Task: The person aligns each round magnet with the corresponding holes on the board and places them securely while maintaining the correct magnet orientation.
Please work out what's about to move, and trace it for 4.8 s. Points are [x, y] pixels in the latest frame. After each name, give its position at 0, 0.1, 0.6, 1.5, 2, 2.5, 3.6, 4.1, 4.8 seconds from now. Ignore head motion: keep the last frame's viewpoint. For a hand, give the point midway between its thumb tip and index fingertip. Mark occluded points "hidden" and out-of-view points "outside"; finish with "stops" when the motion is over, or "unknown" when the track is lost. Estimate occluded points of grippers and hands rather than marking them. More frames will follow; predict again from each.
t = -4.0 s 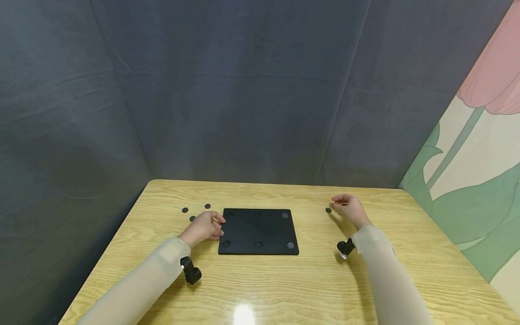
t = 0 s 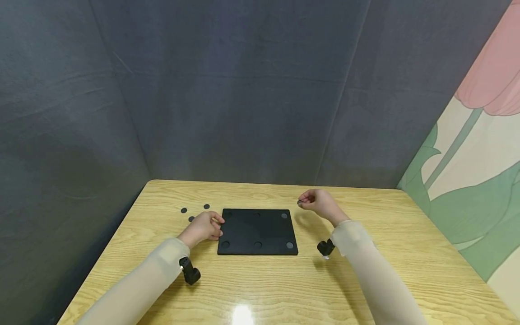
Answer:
round dark magnet: [300, 202] [296, 202] [280, 210] [261, 237] [259, 242] stops
right hand: [306, 204] [302, 204] [285, 211] [266, 239] [264, 244] stops

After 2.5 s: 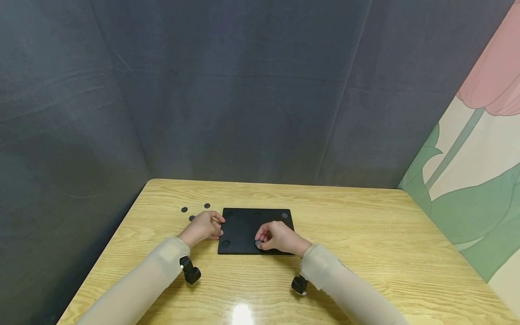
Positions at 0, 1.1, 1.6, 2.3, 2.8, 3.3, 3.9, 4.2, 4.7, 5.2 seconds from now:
right hand: [264, 246] [264, 246] [264, 246] [263, 246] [264, 246] [267, 239] [293, 215] [300, 214] [300, 224] [299, 229]

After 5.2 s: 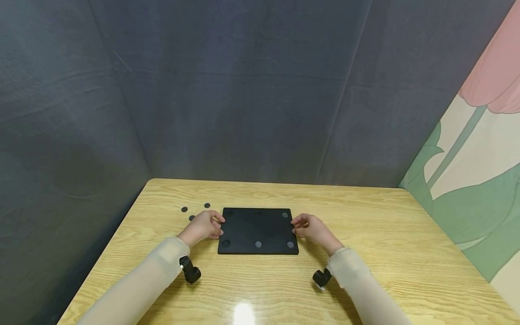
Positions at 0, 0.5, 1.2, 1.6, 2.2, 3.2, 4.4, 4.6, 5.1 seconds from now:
left hand: [228, 228] [229, 228] [229, 226] [221, 203] [194, 187] [188, 206] [189, 211] stops

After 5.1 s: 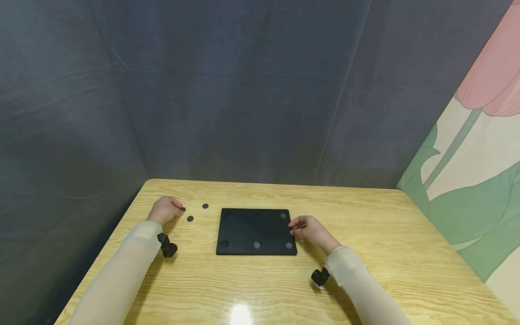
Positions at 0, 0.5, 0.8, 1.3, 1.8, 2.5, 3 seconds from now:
round dark magnet: [183, 209] [182, 209] [182, 209] [182, 208] [190, 202] [235, 188] hidden
left hand: [188, 212] [187, 212] [187, 213] [188, 212] [196, 203] [241, 190] unknown

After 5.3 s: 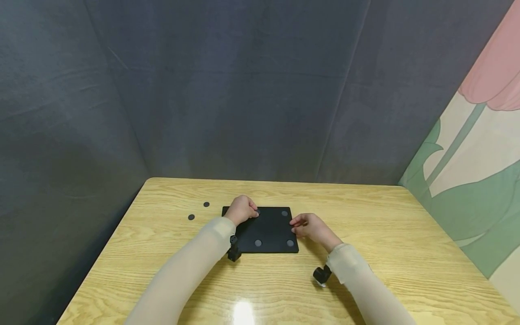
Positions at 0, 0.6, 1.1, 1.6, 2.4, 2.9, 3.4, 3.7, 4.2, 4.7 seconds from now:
left hand: [263, 214] [263, 214] [264, 214] [263, 215] [264, 215] [263, 214] [263, 213] [258, 204] [235, 184] unknown

